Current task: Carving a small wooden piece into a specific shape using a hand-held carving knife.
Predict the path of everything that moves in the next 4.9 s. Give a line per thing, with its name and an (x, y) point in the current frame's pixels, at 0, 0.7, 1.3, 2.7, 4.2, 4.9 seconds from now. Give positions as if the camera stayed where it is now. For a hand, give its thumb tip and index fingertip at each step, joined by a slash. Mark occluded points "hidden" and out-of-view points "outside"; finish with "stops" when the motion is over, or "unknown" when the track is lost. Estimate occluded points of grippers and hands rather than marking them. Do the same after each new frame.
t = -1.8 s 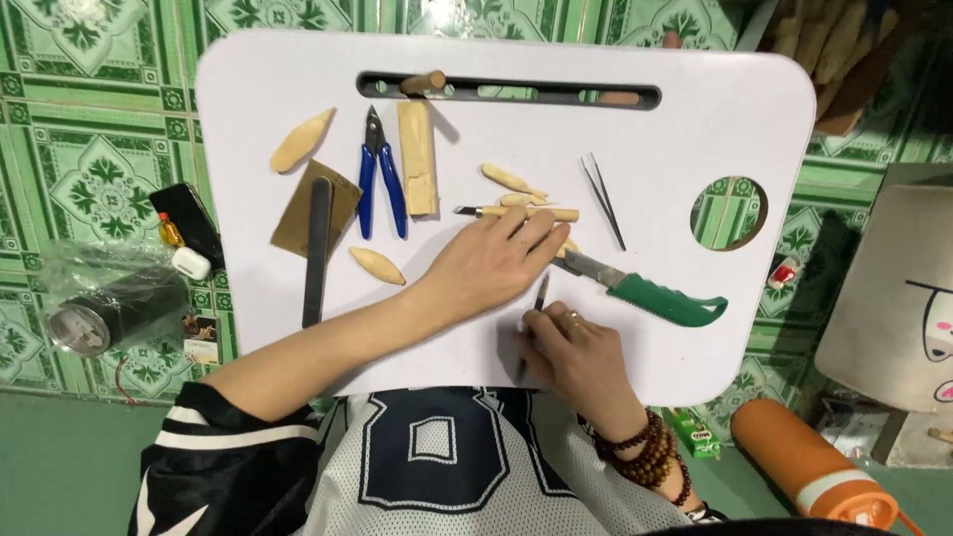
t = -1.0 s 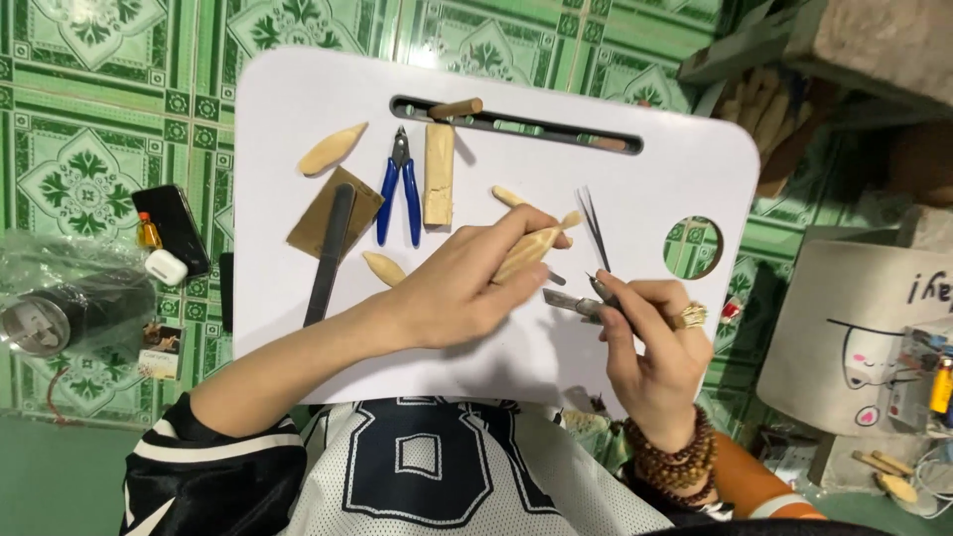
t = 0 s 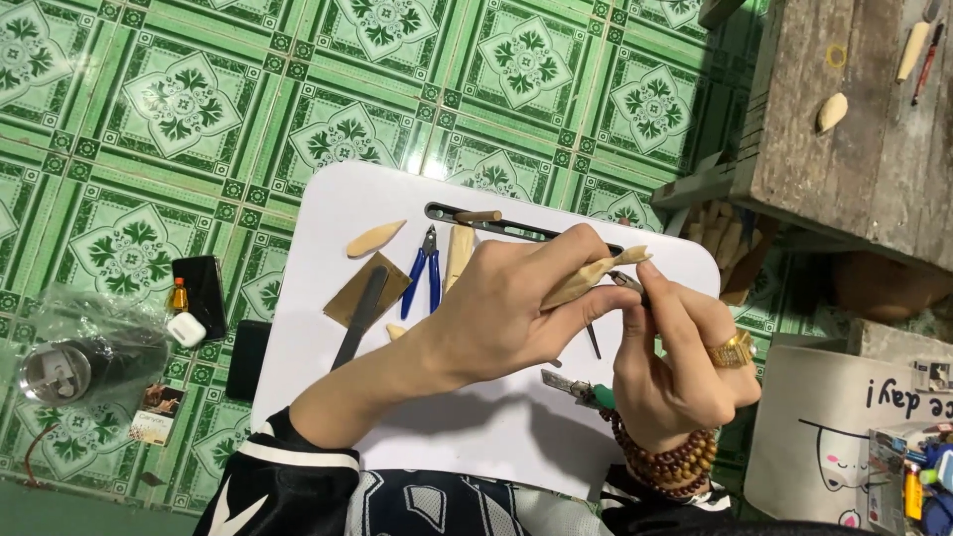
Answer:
green-handled carving knife: (599, 396) (599, 396) (599, 396) (624, 303) (620, 285) (614, 284)
slim black craft knife: (631, 286) (634, 262) (560, 314) (568, 343) stops
fish-shaped wooden piece with tail: (582, 278) (547, 260) (427, 324) (564, 295) (548, 260) (566, 274)
left hand: (623, 302)/(606, 280) (589, 277)/(584, 255) (442, 321)/(454, 330) (625, 320)/(629, 282) (605, 304)/(570, 263) (591, 284)/(578, 272)
right hand: (637, 291)/(653, 269) (624, 268)/(635, 252) (558, 311)/(566, 307) (600, 323)/(621, 251) (633, 313)/(587, 271) (628, 292)/(626, 256)

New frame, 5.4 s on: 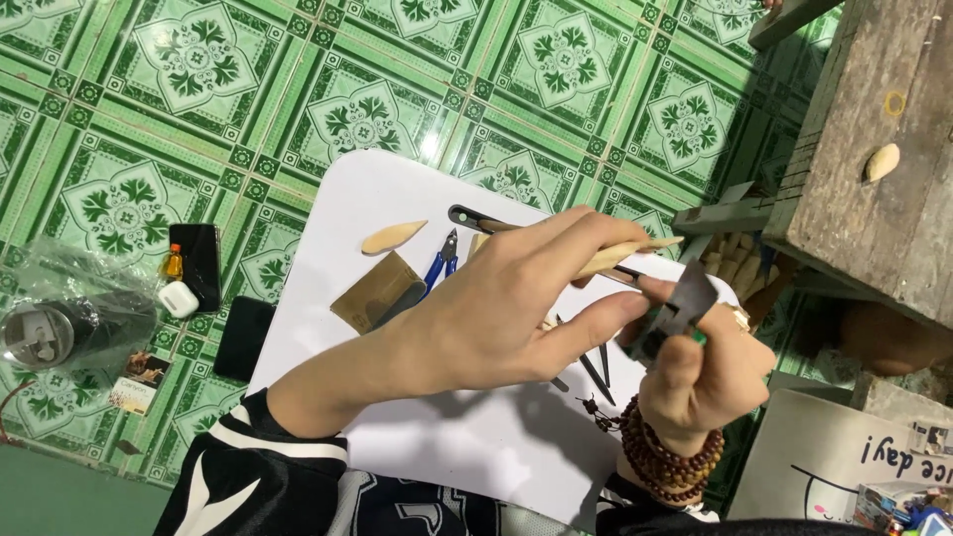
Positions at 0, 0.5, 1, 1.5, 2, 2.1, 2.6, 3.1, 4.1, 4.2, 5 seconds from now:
green-handled carving knife: (682, 317) (727, 341) (575, 332) (573, 370) (568, 364) (566, 357) (664, 334) (881, 354) (842, 384) (829, 370) (731, 369)
fish-shaped wooden piece with tail: (610, 258) (575, 216) (396, 294) (430, 345) stops
almond-shaped wooden piece: hidden hidden (395, 343) (416, 351) (409, 347) (415, 348) (565, 314) (788, 372) (776, 393) (779, 362) (738, 363)
left hand: (630, 306)/(640, 245) (560, 248)/(595, 182) (395, 301)/(403, 278) (408, 351)/(414, 333) (407, 354)/(401, 335) (417, 357)/(412, 335) (550, 325)/(605, 288) (732, 370)/(788, 300) (742, 390)/(816, 324) (733, 366)/(808, 315) (723, 411)/(721, 316)
right hand: (681, 340)/(656, 284) (701, 338)/(740, 269) (573, 353)/(577, 306) (572, 399)/(575, 351) (567, 394)/(572, 341) (565, 385)/(574, 340) (634, 354)/(671, 308) (894, 421)/(847, 279) (726, 359)/(765, 327) (747, 390)/(772, 312) (688, 384)/(763, 310)

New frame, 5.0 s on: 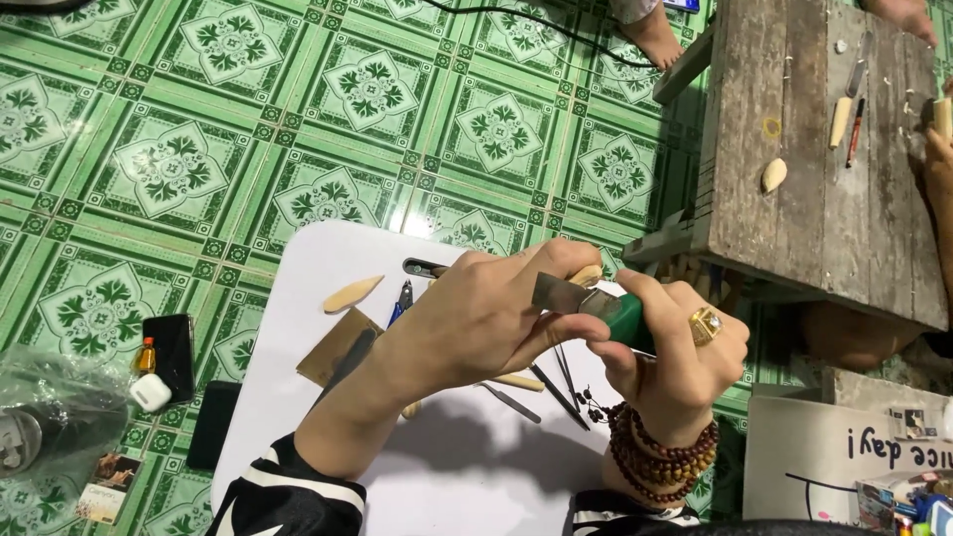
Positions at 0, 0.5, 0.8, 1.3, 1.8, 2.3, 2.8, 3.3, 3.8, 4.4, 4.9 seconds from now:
green-handled carving knife: (614, 311) (689, 281) (709, 308) (702, 318) (753, 314) (738, 301) (688, 288) (684, 289) (682, 291) (671, 296) (727, 307)
almond-shaped wooden piece: (584, 277) (562, 241) (559, 244) (559, 253) (628, 295) (622, 261) (606, 238) (581, 213) (586, 230) (602, 247) (630, 269)
left hand: (601, 329)/(584, 264) (555, 251)/(611, 244) (553, 247)/(561, 218) (571, 280)/(543, 235) (633, 333)/(647, 256) (616, 285)/(638, 239) (592, 272)/(618, 189) (574, 238)/(577, 167) (559, 239)/(580, 167) (587, 265)/(587, 199) (624, 305)/(606, 218)
right hand: (584, 325)/(626, 268) (681, 305)/(683, 250) (725, 343)/(687, 272) (644, 313)/(650, 284) (663, 308)/(683, 281) (681, 311)/(673, 259) (636, 310)/(635, 260) (625, 312)/(629, 270) (622, 311)/(629, 277) (613, 315)/(626, 281) (653, 302)/(666, 282)

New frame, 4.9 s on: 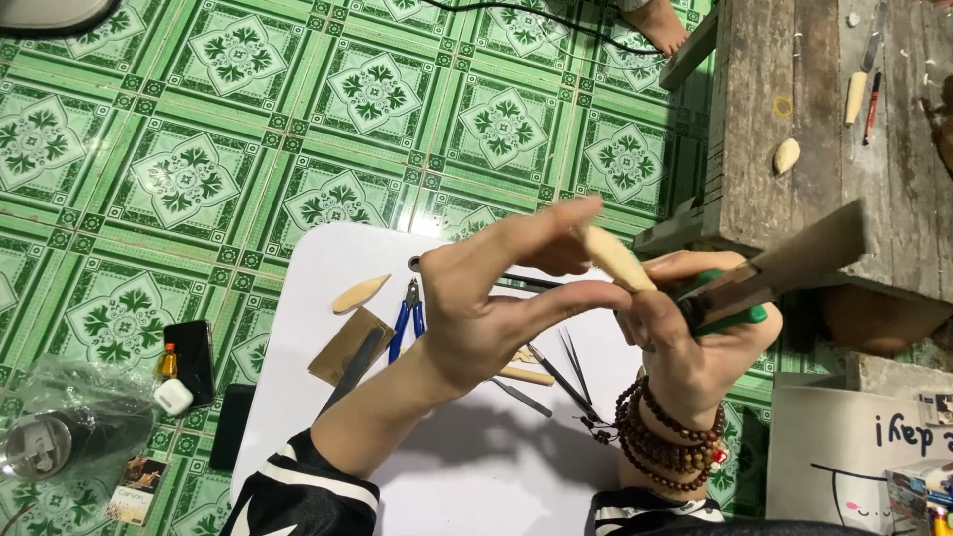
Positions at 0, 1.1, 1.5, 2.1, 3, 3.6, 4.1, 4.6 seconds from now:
green-handled carving knife: (727, 298) (718, 294) (679, 284) (651, 280) (652, 286) (654, 304) (645, 312) (637, 314)
almond-shaped wooden piece: (616, 261) (616, 259) (567, 252) (599, 248) (579, 264) (586, 262) (567, 261) (563, 272)
left hand: (617, 298)/(593, 210) (614, 294)/(628, 216) (582, 278)/(587, 240) (570, 265)/(622, 222) (595, 313)/(586, 241) (592, 302)/(589, 245) (592, 286)/(584, 247) (579, 300)/(599, 259)
right hand: (650, 296)/(663, 275) (639, 300)/(662, 253) (662, 323)/(630, 247) (617, 297)/(626, 255) (621, 308)/(639, 263) (625, 332)/(630, 277) (617, 339)/(620, 281) (607, 340)/(618, 284)

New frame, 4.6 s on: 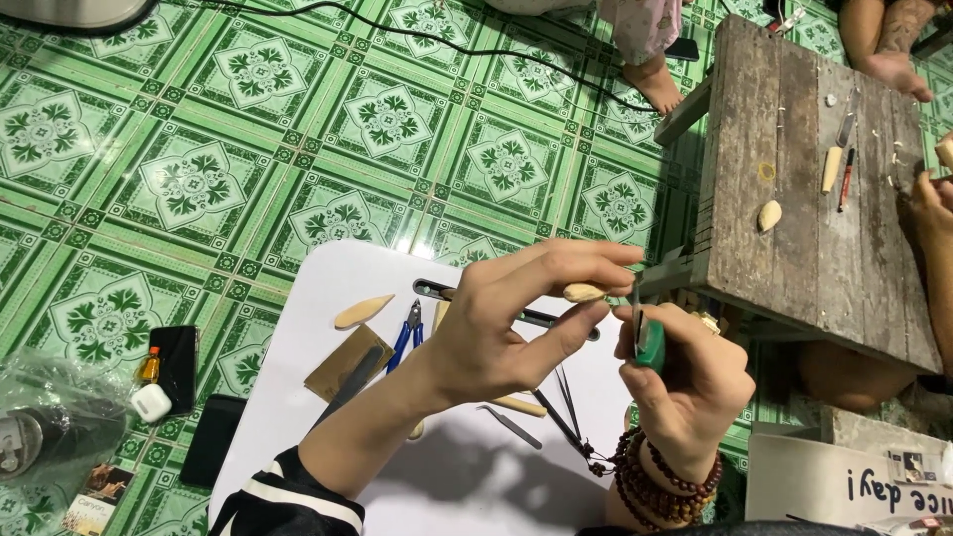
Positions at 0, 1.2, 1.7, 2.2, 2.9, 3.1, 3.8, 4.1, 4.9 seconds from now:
green-handled carving knife: (646, 338) (629, 321) (626, 318) (633, 313) (615, 311) (616, 313) (610, 318) (629, 314) (618, 318)
almond-shaped wooden piece: (587, 292) (607, 240) (586, 244) (590, 262) (593, 258) (597, 259) (594, 275) (583, 293) (605, 269)
left hand: (599, 319)/(622, 281) (603, 333)/(619, 254) (598, 324)/(582, 184) (602, 326)/(610, 203) (596, 321)/(616, 208) (598, 320)/(606, 205) (598, 325)/(608, 250) (613, 326)/(612, 273) (610, 339)/(621, 234)
right hand: (618, 361)/(628, 310) (594, 329)/(629, 292) (603, 322)/(637, 284) (602, 322)/(639, 277) (590, 317)/(622, 277) (592, 318)/(625, 278) (587, 315)/(628, 281) (598, 312)/(644, 280) (591, 321)/(622, 282)

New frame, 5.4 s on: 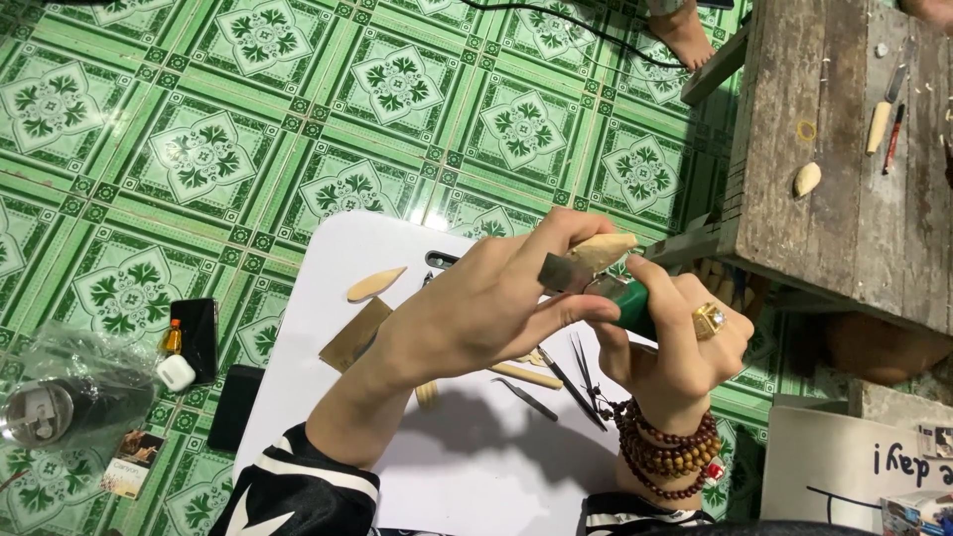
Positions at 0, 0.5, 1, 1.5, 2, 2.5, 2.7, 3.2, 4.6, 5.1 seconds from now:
green-handled carving knife: (618, 296) (622, 293) (628, 300) (637, 297) (636, 298) (691, 289) (706, 302) (639, 297) (621, 309) (619, 300)
left hand: (608, 315)/(609, 233) (611, 317)/(606, 247) (614, 331)/(615, 258) (615, 322)/(598, 258) (612, 317)/(605, 252) (630, 324)/(600, 264) (602, 285)/(618, 255) (595, 311)/(653, 210) (620, 334)/(631, 229) (623, 317)/(634, 207)
right hand: (596, 292)/(635, 255) (599, 287)/(638, 254) (600, 293)/(637, 258) (609, 290)/(655, 254) (597, 290)/(650, 254) (663, 279)/(700, 252) (671, 303)/(709, 262) (612, 298)/(651, 264) (590, 307)/(633, 269) (585, 305)/(624, 264)

